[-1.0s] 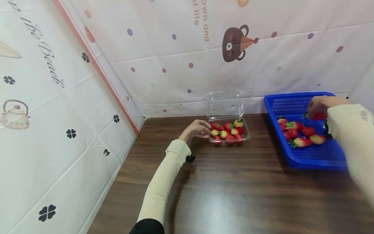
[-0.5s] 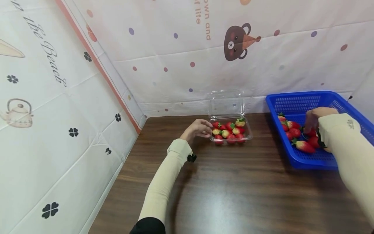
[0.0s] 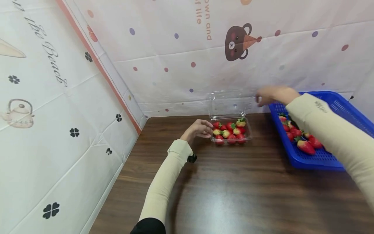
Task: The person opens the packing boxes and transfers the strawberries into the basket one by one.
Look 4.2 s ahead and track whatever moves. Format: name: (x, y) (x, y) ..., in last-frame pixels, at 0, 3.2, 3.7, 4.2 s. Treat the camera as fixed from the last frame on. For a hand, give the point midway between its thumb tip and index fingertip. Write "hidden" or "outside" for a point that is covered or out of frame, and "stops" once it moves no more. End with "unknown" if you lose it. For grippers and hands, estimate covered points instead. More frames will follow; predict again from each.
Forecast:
right hand: (261, 106) (248, 112) unknown

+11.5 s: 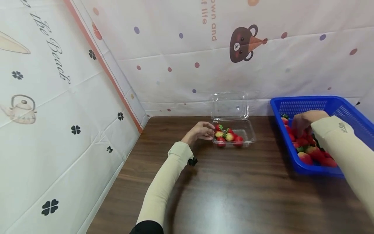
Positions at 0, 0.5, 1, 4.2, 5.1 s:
yellowish-red strawberry: (230, 137) (230, 137) (230, 137) (234, 137) (284, 99)

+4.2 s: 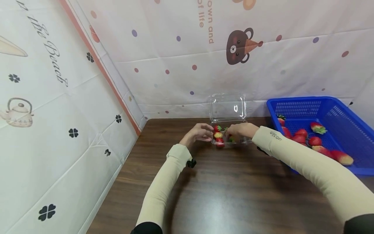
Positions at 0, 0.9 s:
yellowish-red strawberry: (231, 138) (280, 100)
right hand: (235, 141) (286, 102)

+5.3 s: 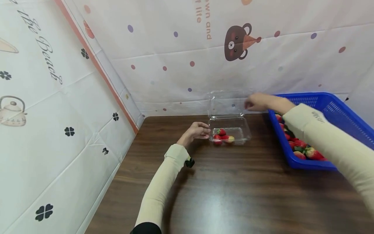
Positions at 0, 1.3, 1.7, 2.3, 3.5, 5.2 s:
leafy red strawberry: (222, 133) hidden (294, 126) hidden (294, 123) (294, 123)
long red and yellow strawberry: (228, 138) (228, 138) (228, 138) (228, 138) (238, 136) hidden

